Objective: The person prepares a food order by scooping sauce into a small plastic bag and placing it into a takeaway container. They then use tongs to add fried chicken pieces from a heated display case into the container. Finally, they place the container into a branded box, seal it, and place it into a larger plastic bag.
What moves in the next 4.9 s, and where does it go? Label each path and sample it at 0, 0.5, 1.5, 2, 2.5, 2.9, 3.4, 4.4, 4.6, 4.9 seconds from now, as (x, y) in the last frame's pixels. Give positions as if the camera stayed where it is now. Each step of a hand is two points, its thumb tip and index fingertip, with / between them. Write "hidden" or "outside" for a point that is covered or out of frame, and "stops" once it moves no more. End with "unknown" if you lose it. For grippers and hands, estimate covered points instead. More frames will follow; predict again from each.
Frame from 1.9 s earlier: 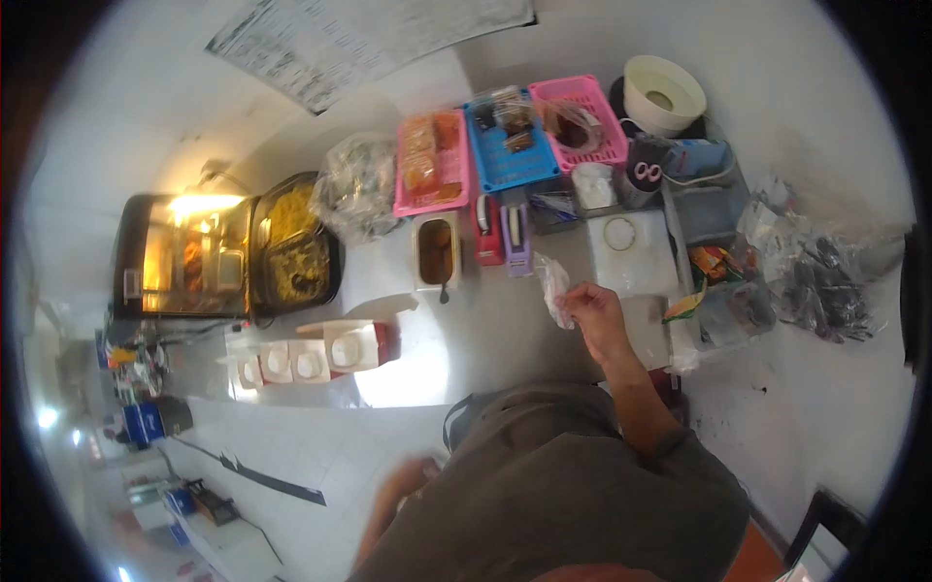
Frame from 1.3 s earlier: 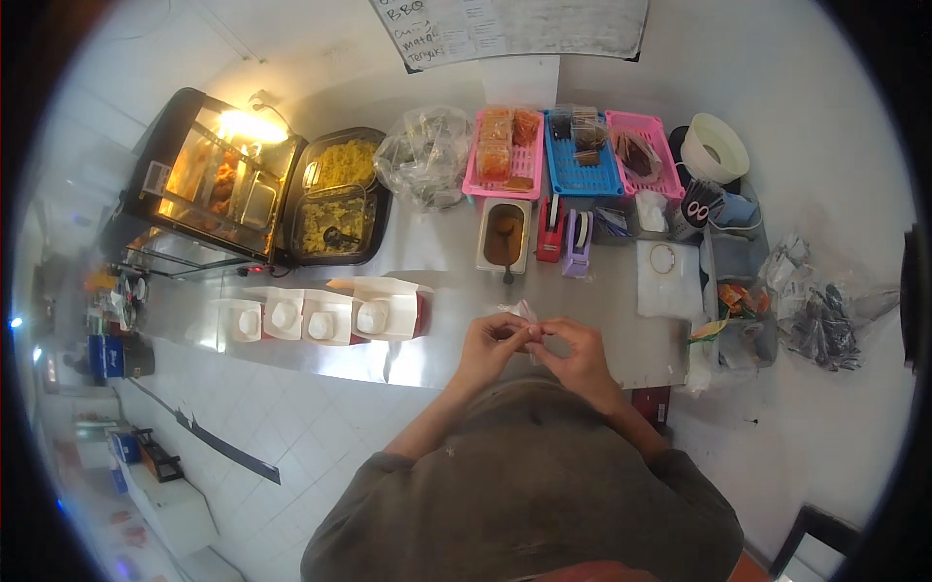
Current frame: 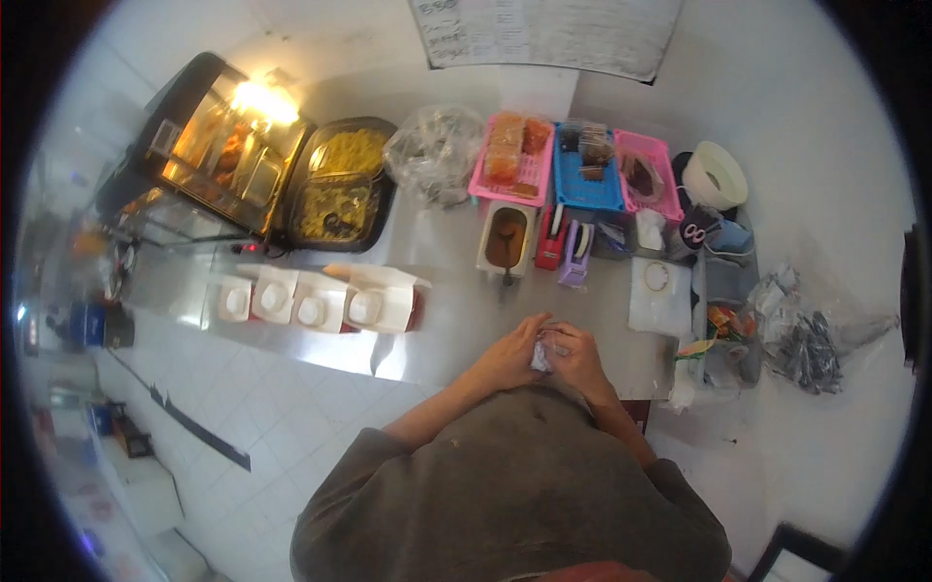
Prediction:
pack of small plastic bags: (543, 354) (541, 355) (544, 360) (540, 364) (540, 370) (535, 366) (543, 359) (538, 348) (532, 340) (536, 331)
left hand: (547, 367)/(545, 314) (552, 373)/(547, 317) (552, 379)/(550, 326) (544, 384)/(540, 350) (532, 383)/(538, 350) (536, 380)/(539, 353) (538, 366)/(538, 362) (544, 335)/(547, 332) (537, 329)/(534, 322) (534, 340)/(533, 335)
right hand: (549, 347)/(544, 335) (548, 350)/(545, 338) (544, 354)/(543, 353) (542, 374)/(539, 373) (548, 374)/(542, 370) (554, 365)/(550, 361) (563, 356)/(559, 348) (559, 333)/(555, 328) (554, 336)/(552, 335) (534, 339)/(536, 340)

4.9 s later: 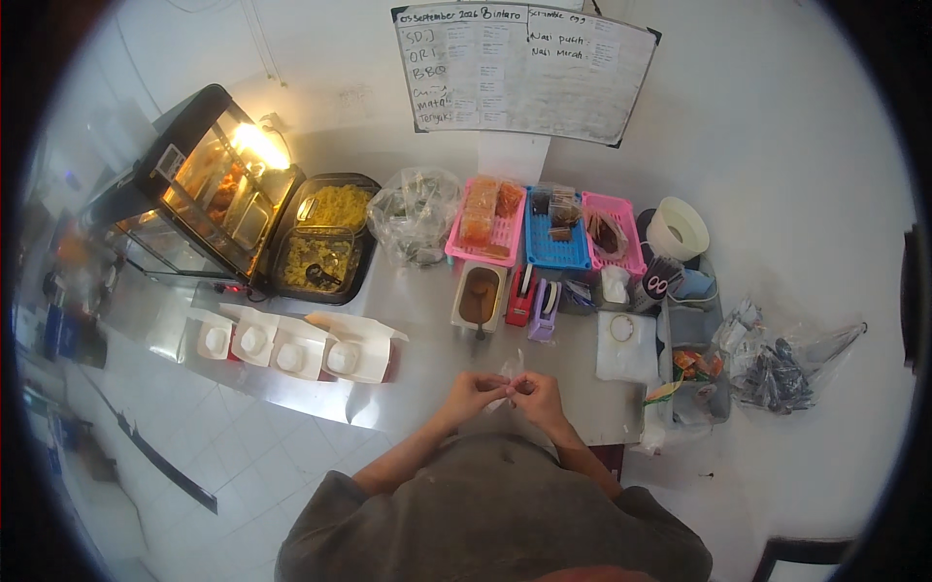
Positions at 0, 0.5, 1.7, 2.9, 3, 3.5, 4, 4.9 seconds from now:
small clear sauce bag: hidden hidden (505, 342) (429, 357) (430, 349) (432, 338) (436, 320) (470, 308)
black sauce ladle: (481, 316) (481, 316) (481, 316) (504, 285) (506, 283) (498, 316) (511, 325) (513, 295)
left hand: (507, 389)/(505, 385) (489, 385)/(483, 385) (506, 354)/(498, 339) (441, 363)/(431, 348) (443, 355)/(432, 340) (442, 345)/(430, 328) (440, 327)/(429, 311) (473, 310)/(469, 295)
right hand: (507, 388)/(508, 389) (499, 387)/(503, 387) (517, 344)/(532, 340) (524, 284)/(523, 283) (519, 279)/(515, 279) (514, 311)/(509, 312) (544, 325)/(537, 325) (546, 280)/(538, 282)

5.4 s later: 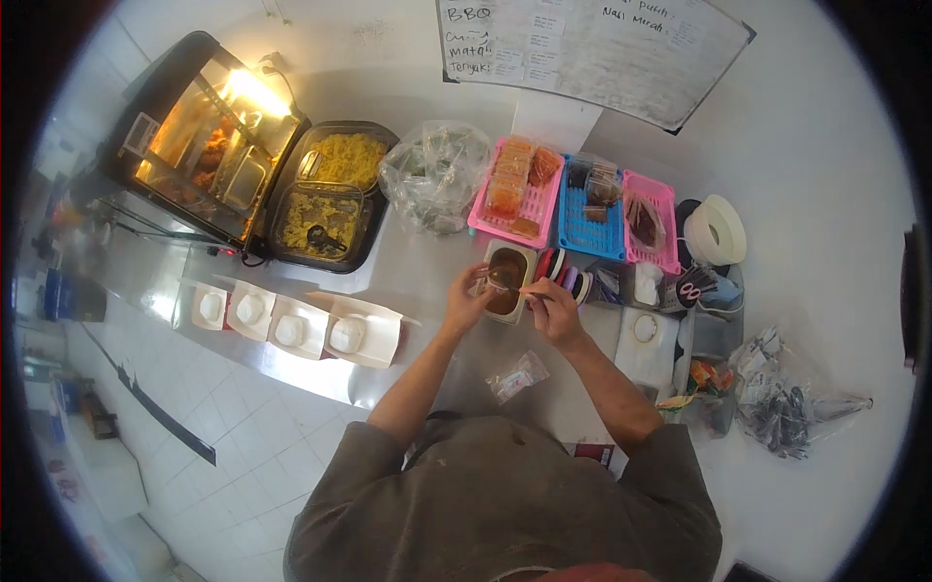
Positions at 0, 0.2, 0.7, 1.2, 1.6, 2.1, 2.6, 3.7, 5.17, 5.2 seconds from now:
small clear sauce bag: (484, 285) (484, 281) (485, 271) (515, 301) (482, 341) (378, 397) (315, 404) (363, 356) (371, 343) (371, 343)
black sauce ladle: (524, 292) (539, 272) (525, 283) (511, 272) (511, 272) (511, 272) (511, 272) (511, 272) hidden hidden
left hand: (495, 289)/(486, 265) (491, 285)/(481, 262) (489, 277)/(481, 258) (515, 318)/(504, 292) (471, 355)/(460, 345) (366, 419)/(356, 408) (300, 403)/(279, 376) (354, 342)/(357, 344) (239, 320)/(246, 316) (239, 318)/(246, 314)
right hand: (532, 289)/(528, 288) (571, 273)/(562, 270) (543, 293)/(542, 279) (540, 304)/(532, 301) (498, 341)/(496, 339) (391, 377)/(396, 376) (324, 389)/(325, 382) (502, 240)/(504, 237) (280, 331)/(279, 317) (275, 328)/(275, 311)

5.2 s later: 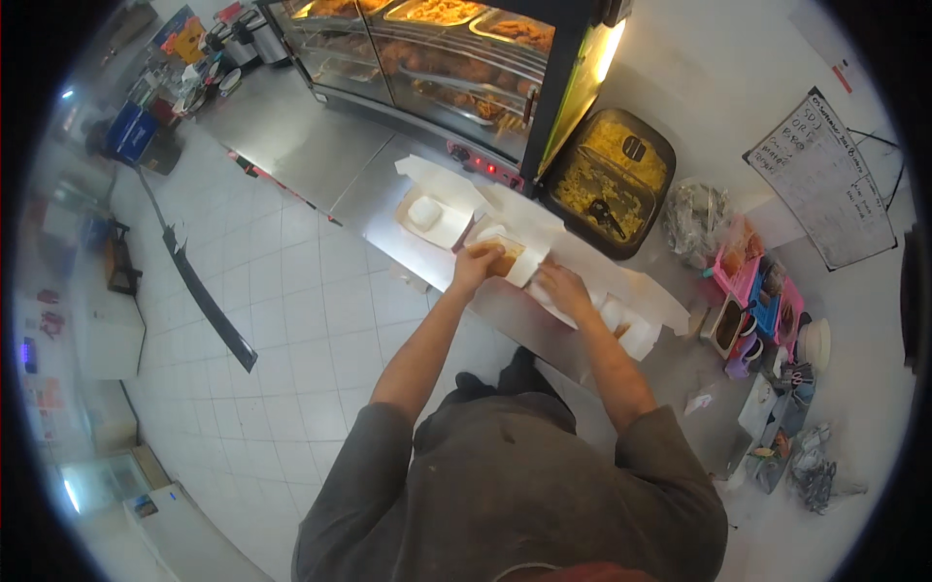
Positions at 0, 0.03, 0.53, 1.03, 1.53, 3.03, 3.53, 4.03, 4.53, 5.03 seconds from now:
orange sauce packet: (499, 263) (497, 258) (439, 232) hidden hidden hidden hidden hidden hidden (419, 217)
orange sauce packet: hidden hidden (469, 239) (372, 178) stops
left hand: (501, 248)/(501, 246) (501, 245)/(501, 243) (441, 230)/(442, 224) (373, 201)/(359, 184) (245, 190)/(248, 185) (210, 65)/(208, 57) (194, 49)/(197, 51) (193, 82)/(196, 74) (235, 127)/(237, 129) (262, 195)/(268, 194)
right hand: (540, 280)/(540, 265) (534, 275)/(538, 258) (492, 248)/(491, 241) (404, 188)/(411, 171) (327, 184)/(332, 171) (205, 55)/(204, 52) (199, 49)/(201, 46) (203, 105)/(200, 113) (235, 148)/(225, 154) (291, 209)/(308, 198)

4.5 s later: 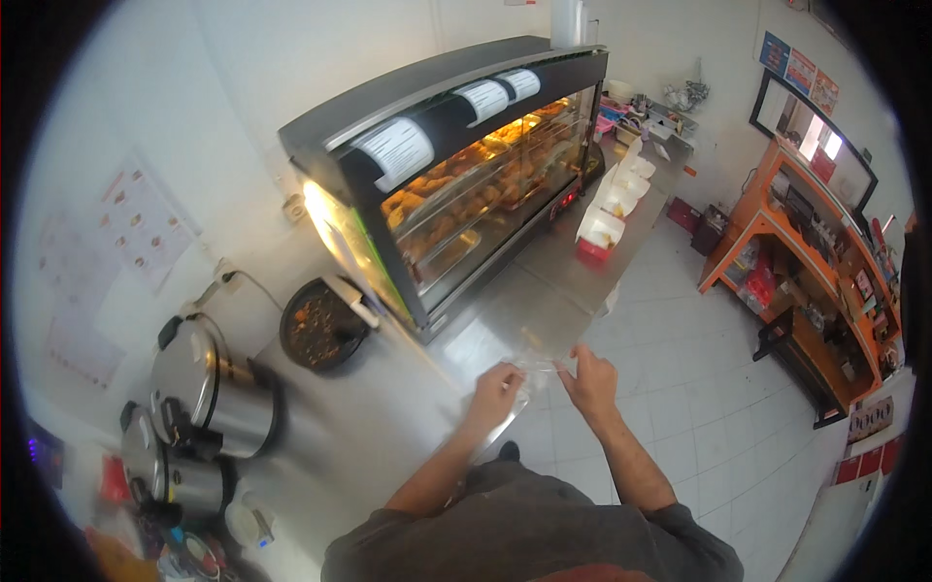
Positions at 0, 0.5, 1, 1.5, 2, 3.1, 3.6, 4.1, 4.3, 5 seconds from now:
sliding glass door of display case: (542, 160) (542, 160) (542, 160) (542, 160) (542, 160) (560, 144) (542, 154) stops
fried chicken piece: hidden hidden hidden hidden hidden hidden hidden (587, 161) (609, 222) (606, 224)
left hand: (521, 374)/(522, 374) (639, 295)/(635, 293) (613, 228)/(610, 227) (618, 209)/(615, 210) (636, 193)/(632, 189) (561, 269)/(555, 271) (569, 272)/(564, 275) (581, 274)/(575, 277) (586, 271)/(580, 275) (595, 275)/(588, 278)
right hand: (560, 367)/(572, 374) (647, 268)/(633, 263) (593, 223)/(579, 221) (599, 198)/(590, 195) (604, 183)/(593, 162) (562, 151)/(558, 141) (555, 141)/(561, 139) (594, 164)/(586, 157) (612, 226)/(600, 220) (533, 156)/(526, 144)

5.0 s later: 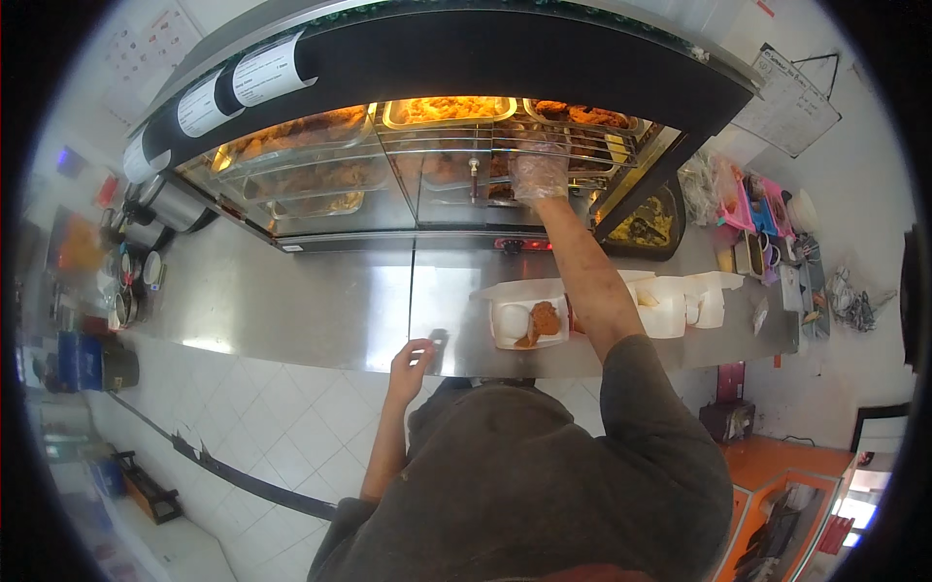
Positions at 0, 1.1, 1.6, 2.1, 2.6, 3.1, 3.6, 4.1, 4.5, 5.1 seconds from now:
fried chicken piece: hidden hidden hidden hidden hidden (580, 175) (651, 285) (665, 311) (662, 322) (662, 322)
left hand: (431, 350)/(431, 343) (437, 347)/(435, 341) (412, 365)/(412, 362) (405, 356)/(406, 352) (408, 356)/(408, 352) (428, 344)/(428, 339) (444, 350)/(445, 345) (448, 348)/(447, 342) (426, 352)/(426, 347) (410, 347)/(409, 343)
right hand: (515, 160)/(525, 138) (572, 242)/(570, 230) (466, 158)/(480, 133) (462, 177)/(460, 152) (560, 168)/(579, 166) (573, 176)/(580, 168) (664, 298)/(660, 291) (662, 298)/(668, 294) (575, 165)/(580, 155) (565, 166)/(580, 150)

